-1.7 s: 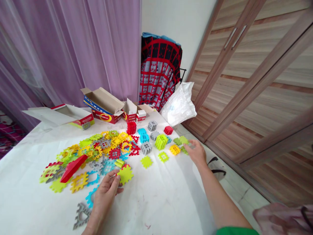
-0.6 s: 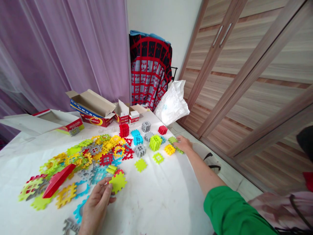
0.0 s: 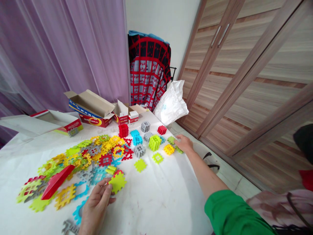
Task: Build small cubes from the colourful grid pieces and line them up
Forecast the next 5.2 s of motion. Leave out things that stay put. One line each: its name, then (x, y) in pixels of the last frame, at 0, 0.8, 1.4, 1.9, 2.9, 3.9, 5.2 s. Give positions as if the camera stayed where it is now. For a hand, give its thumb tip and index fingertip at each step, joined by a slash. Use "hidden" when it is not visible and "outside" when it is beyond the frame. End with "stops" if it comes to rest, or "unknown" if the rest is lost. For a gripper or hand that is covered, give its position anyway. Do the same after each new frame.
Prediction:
red triangular roof piece: (58, 181) (58, 181) (58, 181) (58, 181) (58, 181) (58, 183) (113, 181)
solid lime square tile: (117, 183) (118, 181) (144, 166) (143, 164) (141, 165) stops
left hand: (114, 184)/(111, 180) (114, 185)/(111, 181) (106, 182)/(107, 178) (93, 183)/(94, 180) (91, 182)/(92, 180) (49, 198)/(42, 191) (40, 214)/(33, 210)
right hand: (176, 140)/(176, 138) (118, 193)/(121, 177) (147, 173)/(150, 164) (146, 170)/(148, 162) (143, 171)/(146, 164) (137, 181)/(135, 182) (134, 181)/(132, 182)

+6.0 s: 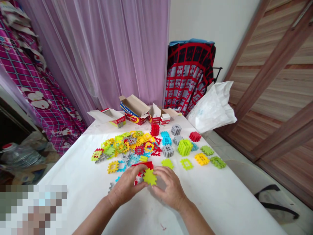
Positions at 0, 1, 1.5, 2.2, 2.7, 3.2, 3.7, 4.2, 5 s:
red triangular roof piece: (143, 166) (143, 166) (143, 166) (143, 166) (143, 166) (143, 166) (143, 166) (141, 166) (93, 173)
solid lime square tile: (150, 177) (168, 163) stops
left hand: (145, 183)/(147, 169) (105, 162)/(104, 157) (106, 162)/(105, 157) (106, 161)/(105, 157) (106, 161)/(104, 157) (106, 161)/(104, 157) (106, 162)/(104, 157) (97, 161)/(97, 157) (86, 163)/(86, 160)
right hand: (155, 185)/(152, 174) (169, 168)/(173, 165) (168, 169)/(171, 166) (169, 169)/(171, 167) (175, 171)/(172, 168) (174, 175)/(168, 173) (173, 174)/(167, 173) (147, 170)/(145, 163) (112, 156)/(111, 151)

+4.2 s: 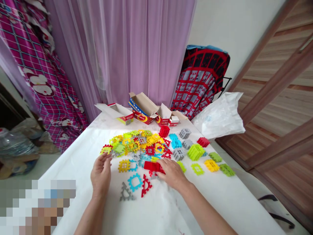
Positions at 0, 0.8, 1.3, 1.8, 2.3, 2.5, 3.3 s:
red triangular roof piece: (153, 167) (106, 171) stops
solid green square tile: (119, 148) (119, 148) (117, 151) (126, 149) (145, 169) (146, 170) (158, 170)
left hand: (110, 158)/(108, 154) (97, 159)/(96, 155) (101, 159)/(99, 155) unknown
right hand: (159, 172)/(156, 164) (122, 154)/(120, 149) (119, 155)/(120, 151) (130, 148)/(129, 153) (151, 164)/(146, 166) (153, 169)/(150, 164) (162, 179)/(164, 168)

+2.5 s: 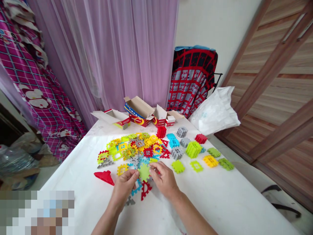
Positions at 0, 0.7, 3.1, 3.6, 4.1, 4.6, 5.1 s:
solid green square tile: (144, 172) (155, 171) (214, 150) stops
right hand: (151, 170)/(148, 166) (161, 180)/(162, 168) (217, 151)/(219, 148) (174, 157)/(170, 157) (159, 171)/(155, 170) (156, 173)/(152, 172) (156, 173)/(152, 173)

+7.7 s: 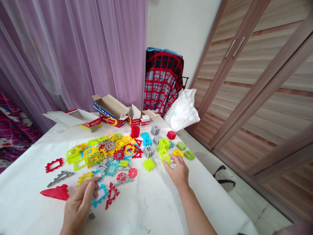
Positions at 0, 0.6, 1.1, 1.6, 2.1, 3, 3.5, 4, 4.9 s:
lime four-pane window tile: (165, 156) (159, 158) (167, 142) (170, 144) (167, 161) stops
left hand: (95, 183)/(100, 181) (91, 183)/(98, 181) (91, 183)/(98, 181) (91, 184)/(97, 181) (91, 184)/(97, 181) (90, 184)/(97, 181) (91, 184)/(97, 180) (91, 183)/(97, 181) (87, 182)/(94, 179)
right hand: (166, 160)/(169, 156) (160, 162)/(163, 158) (168, 144)/(171, 143) (171, 149)/(174, 146) (168, 166)/(171, 163) stops

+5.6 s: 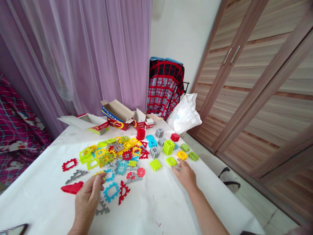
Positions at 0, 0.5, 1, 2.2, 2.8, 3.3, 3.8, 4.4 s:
lime open square frame tile: (92, 164) (92, 164) (92, 164) (137, 166) (140, 173) (144, 170) (170, 159) (172, 161)
left hand: (101, 177)/(105, 176) (93, 180)/(98, 179) (89, 171)/(91, 168) (137, 162)/(135, 168) (146, 163)/(142, 163) (147, 167)/(142, 168) (136, 165)/(132, 162) (108, 179)/(104, 171)
right hand: (174, 167)/(177, 160) (155, 147)/(151, 147) (150, 140)/(146, 141) (145, 162)/(143, 161) (153, 171)/(149, 158) (152, 176)/(148, 160) (170, 164)/(173, 158) (173, 165)/(176, 160)

